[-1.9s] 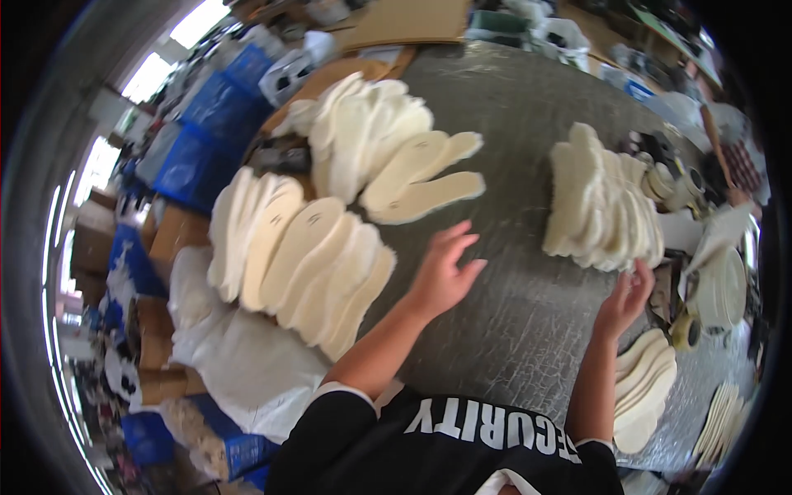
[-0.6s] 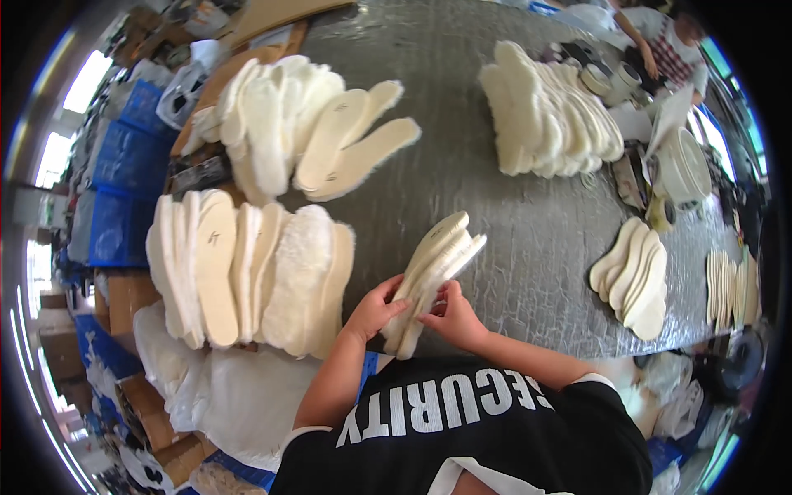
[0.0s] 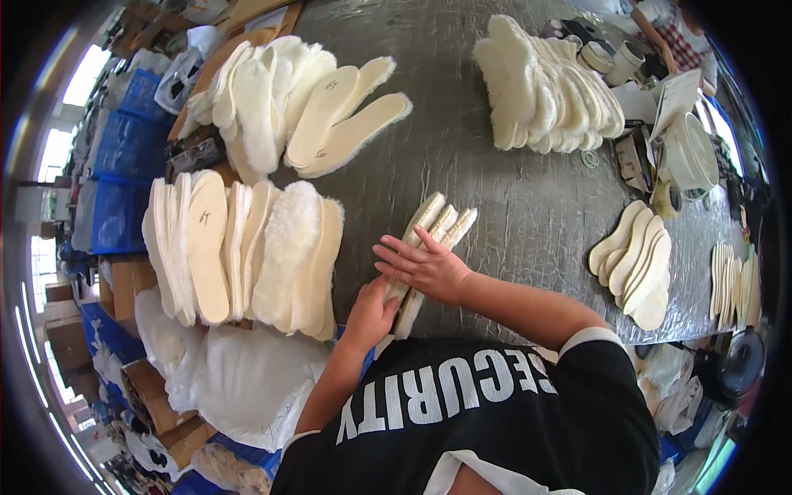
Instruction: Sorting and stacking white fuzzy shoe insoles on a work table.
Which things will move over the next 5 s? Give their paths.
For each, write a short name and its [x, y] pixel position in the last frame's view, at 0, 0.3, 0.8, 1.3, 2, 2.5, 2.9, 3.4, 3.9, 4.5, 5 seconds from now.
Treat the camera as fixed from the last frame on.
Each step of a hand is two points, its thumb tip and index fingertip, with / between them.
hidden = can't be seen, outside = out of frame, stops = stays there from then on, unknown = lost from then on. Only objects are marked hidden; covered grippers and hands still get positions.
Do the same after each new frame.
bundle of white fuzzy insoles: [423, 257] [413, 245] [416, 284] [428, 288] [415, 259] [401, 261] [398, 264] [393, 264] [403, 279] [417, 304] [425, 296]
pair of white fuzzy insoles: [286, 252] [286, 252] [291, 243] [388, 266] [398, 251] [388, 253] [388, 253] [387, 249] [399, 263] [403, 290] hidden
small bunch of white fuzzy insoles: [319, 269] [319, 269] [319, 269] [319, 269] [319, 269] [319, 269] [319, 269] [319, 269] [298, 261] [334, 261] [354, 269]
left hand: [399, 306]/[387, 273] [404, 310]/[382, 277] [295, 275]/[269, 246] [376, 277]/[387, 262] [395, 314]/[374, 273] [405, 302]/[370, 258] [401, 299]/[374, 255] [408, 291]/[376, 246] [331, 278]/[302, 264] [310, 301]/[303, 267] [377, 302]/[378, 281]
right hand: [408, 279]/[380, 264] [402, 277]/[379, 265] [409, 298]/[404, 291] [416, 309]/[412, 305] [415, 290]/[404, 263] [448, 222]/[419, 186] [444, 228]/[418, 188] [464, 241]/[443, 194] [417, 277]/[396, 262] [413, 310]/[406, 301] [409, 318]/[398, 305]

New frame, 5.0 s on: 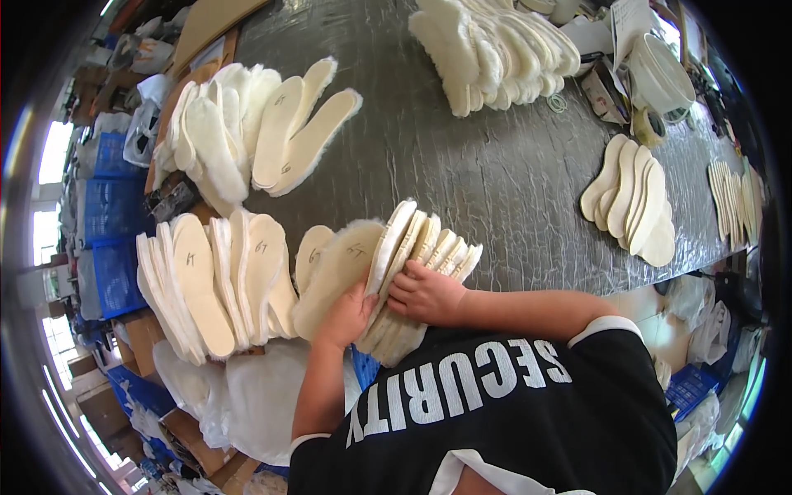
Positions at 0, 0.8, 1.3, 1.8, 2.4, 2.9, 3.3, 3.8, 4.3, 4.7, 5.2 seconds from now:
bundle of white fuzzy insoles: [415, 285] [404, 285] [405, 286] [403, 286] [397, 278] [400, 278] [402, 279] [398, 273] [397, 272] stops
small bunch of white fuzzy insoles: [337, 275] [339, 267] [312, 278] [366, 250] hidden hidden hidden hidden hidden hidden hidden
pair of white fuzzy insoles: hidden hidden hidden hidden [234, 281] [240, 258] [351, 245] [361, 237] [355, 238] [364, 235] [360, 229]
left hand: [373, 300]/[371, 279] [345, 293]/[328, 262] [339, 314]/[294, 291] [363, 295]/[358, 258] [286, 288]/[266, 274] [240, 292]/[227, 281] [348, 268]/[322, 239] [346, 240]/[331, 224] [342, 264]/[334, 248] [353, 262]/[346, 235] [364, 276]/[354, 243]
right hand: [409, 309]/[395, 299] [400, 300]/[377, 287] [401, 302]/[379, 288] [406, 305]/[379, 290] [398, 294]/[368, 280] unknown

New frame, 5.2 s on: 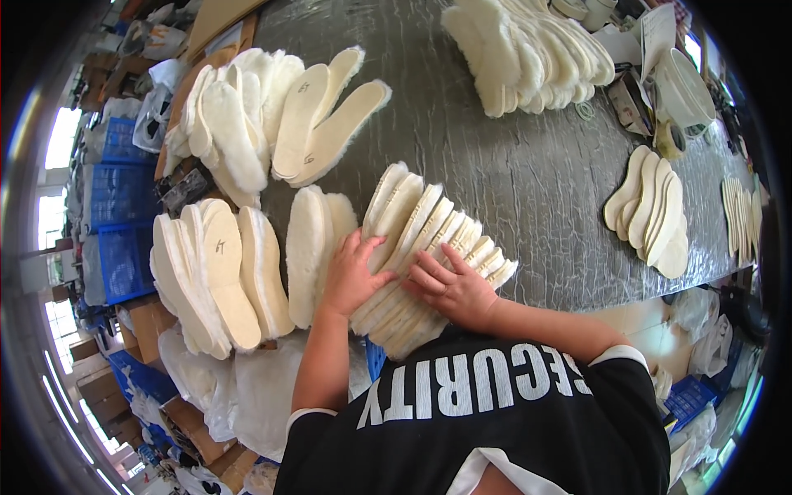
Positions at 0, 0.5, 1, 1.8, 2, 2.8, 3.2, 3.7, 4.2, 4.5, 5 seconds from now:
bundle of white fuzzy insoles: [423, 265] [421, 262] [417, 264] [423, 266] [434, 275] [517, 255] [529, 258] [524, 256] [520, 258] [512, 257] [511, 252]
thin rubber band: hidden hidden hidden hidden hidden [589, 110] [584, 110] [579, 110] [573, 113] [555, 133] [478, 191]
left hand: [387, 273]/[379, 239] [402, 293]/[393, 260] [404, 296]/[402, 279] [399, 283]/[383, 240] [389, 270]/[404, 242] [535, 158]/[534, 155] [568, 114]/[566, 115] [568, 122]/[564, 121] [563, 117]/[559, 117] [527, 127]/[529, 123] [468, 193]/[460, 179]
right hand: [432, 303]/[407, 283] [441, 302]/[418, 276] [441, 292]/[418, 266] [436, 295]/[406, 270] [435, 297]/[403, 274] [509, 265]/[506, 224] [499, 260]/[497, 224] [500, 262]/[498, 223] [493, 267]/[490, 229] [495, 263]/[490, 227] [507, 270]/[499, 226]

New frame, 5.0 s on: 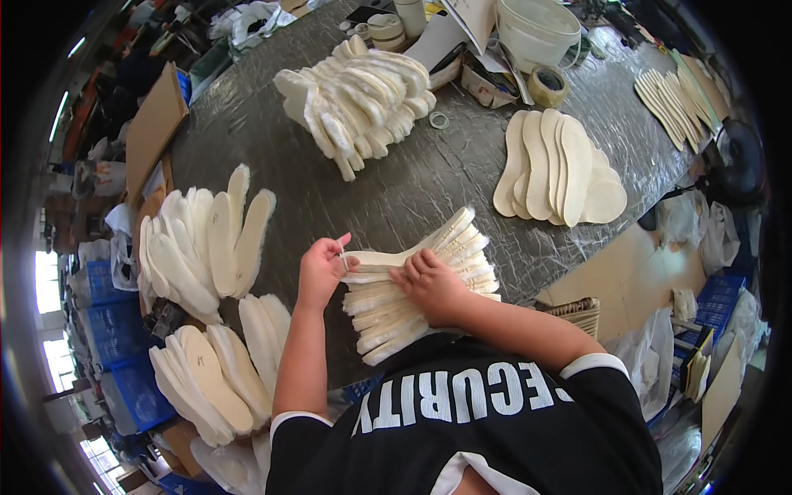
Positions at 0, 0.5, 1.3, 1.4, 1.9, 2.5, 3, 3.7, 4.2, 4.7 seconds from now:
bundle of white fuzzy insoles: [418, 285] [422, 281] [425, 279] [424, 284] [427, 272] [424, 257] [429, 242] [304, 206] [354, 65] [331, 66]
thin rubber band: [343, 257] [405, 264] [363, 316] [352, 303] [386, 293] hidden hidden hidden hidden hidden
left hand: [351, 256]/[342, 247] [394, 289]/[414, 250] [370, 356]/[374, 345] [360, 333]/[368, 317] [392, 355]/[396, 336] [427, 327]/[425, 312] [410, 262]/[406, 250] [307, 261]/[296, 231] [300, 83]/[326, 88] [279, 114]/[303, 116]
right hand: [422, 301]/[397, 267] [432, 303]/[399, 267] [433, 295]/[403, 249] [438, 296]/[404, 251] [431, 285]/[410, 229] [423, 277]/[415, 211] [432, 261]/[438, 196] [359, 231]/[339, 160] [384, 30]/[382, 38] [415, 0]/[409, 9]

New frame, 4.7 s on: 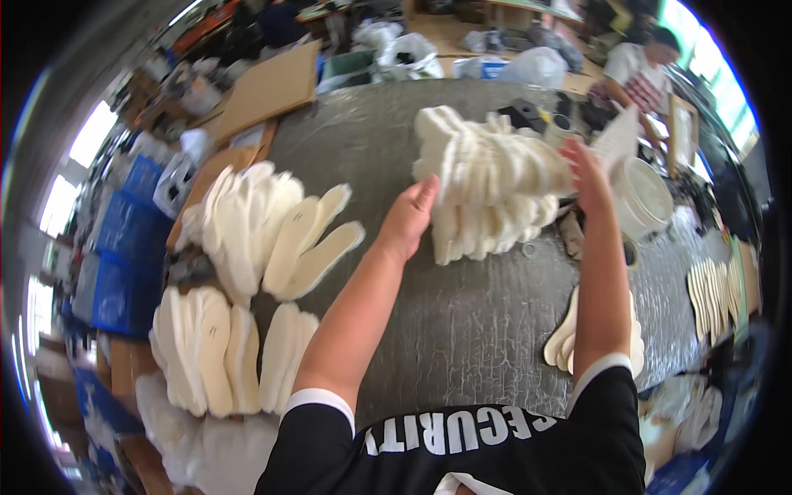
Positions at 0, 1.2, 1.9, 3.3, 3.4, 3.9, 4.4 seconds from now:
stack of white fuzzy insoles: [287, 353] [376, 371] [412, 373] [388, 371] [387, 372] [396, 365] [389, 375]
left hand: [440, 180]/[446, 187] [354, 388]/[372, 363] [377, 363]/[365, 339] [365, 366]/[372, 352] [375, 376]/[383, 365] [412, 404]/[366, 360] [388, 393]/[371, 364]
right hand: [581, 144]/[569, 144] [394, 391]/[405, 354] [416, 380]/[429, 371] [407, 374]/[399, 372] [404, 375]/[386, 365] [420, 366]/[401, 315] [408, 371]/[382, 357]

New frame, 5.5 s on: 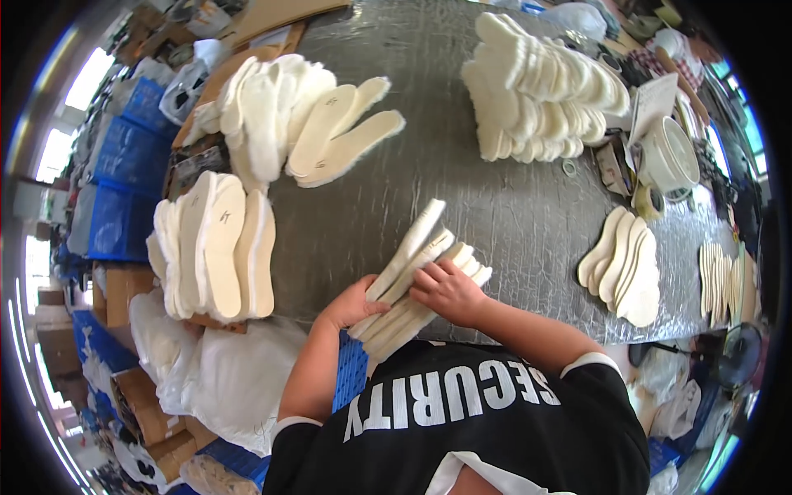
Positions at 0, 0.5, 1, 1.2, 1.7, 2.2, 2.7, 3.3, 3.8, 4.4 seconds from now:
stack of white fuzzy insoles: [421, 301] [419, 293] [417, 294] [413, 293] [407, 295] [416, 285] [405, 278] [402, 282] [412, 289] [416, 296]
pair of white fuzzy insoles: [194, 241] [194, 241] [194, 241] [193, 232] [384, 267] [404, 257] hidden hidden hidden hidden
small bunch of white fuzzy insoles: hidden hidden hidden hidden hidden [259, 247] [259, 247] [262, 248] [267, 237] [283, 220]
left hand: [382, 303]/[378, 277] [372, 307]/[379, 287] [273, 258]/[258, 247] [201, 248]/[190, 240] [362, 285]/[366, 274] [383, 279]/[385, 276] [354, 176]/[348, 148] [250, 271]/[242, 257] [271, 254]/[242, 233] [264, 252]/[260, 230]
right hand: [431, 301]/[423, 293] [430, 299]/[416, 290] [426, 295]/[403, 282] [422, 293]/[401, 281] [419, 296]/[402, 284] [415, 297]/[400, 285] [403, 298]/[381, 282] [412, 290]/[383, 274] [420, 294]/[391, 283] [414, 309]/[386, 301]

